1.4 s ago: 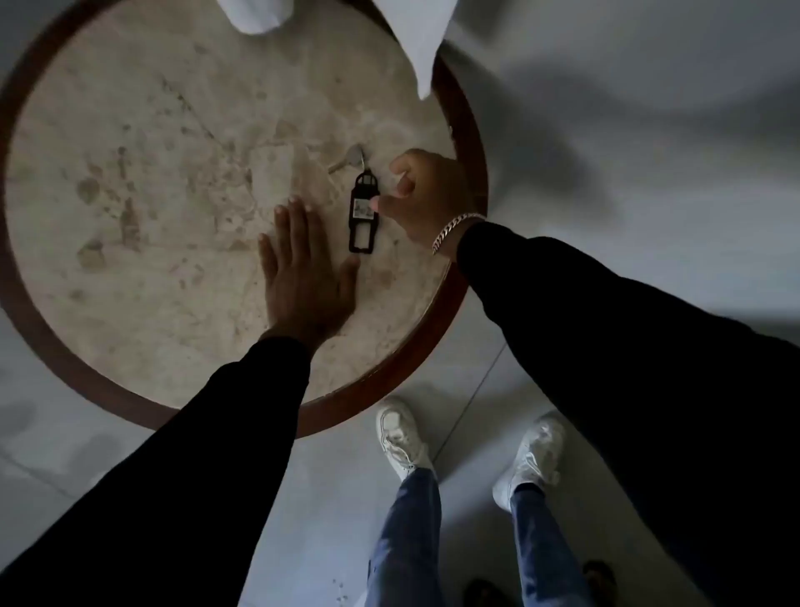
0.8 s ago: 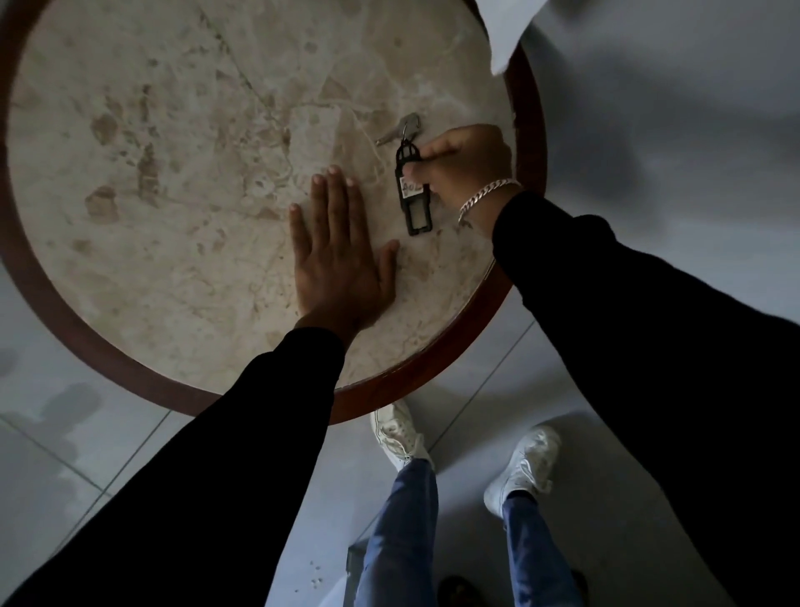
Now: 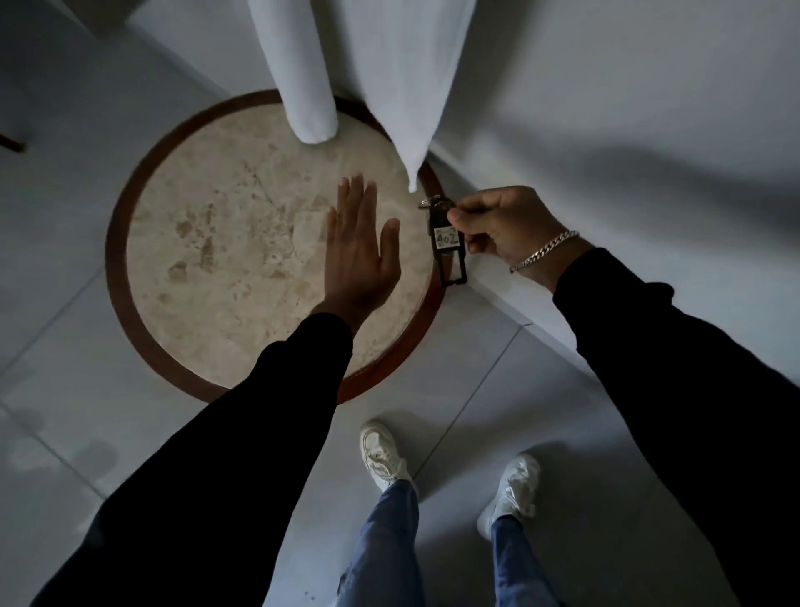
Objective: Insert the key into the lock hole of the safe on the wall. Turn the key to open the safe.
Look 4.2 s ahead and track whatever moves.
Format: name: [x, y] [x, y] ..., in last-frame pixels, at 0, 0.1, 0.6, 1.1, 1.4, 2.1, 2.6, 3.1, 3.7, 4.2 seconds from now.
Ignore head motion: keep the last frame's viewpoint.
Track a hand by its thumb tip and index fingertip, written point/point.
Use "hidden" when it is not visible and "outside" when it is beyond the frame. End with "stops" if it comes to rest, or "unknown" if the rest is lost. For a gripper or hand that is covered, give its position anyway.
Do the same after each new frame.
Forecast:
key with black tag: [445, 235] [480, 232] outside hidden hidden hidden hidden hidden hidden hidden
left hand: [387, 220]/[367, 184] [416, 204]/[394, 159] outside unknown
right hand: [446, 220]/[448, 215] [482, 215]/[483, 209] outside unknown

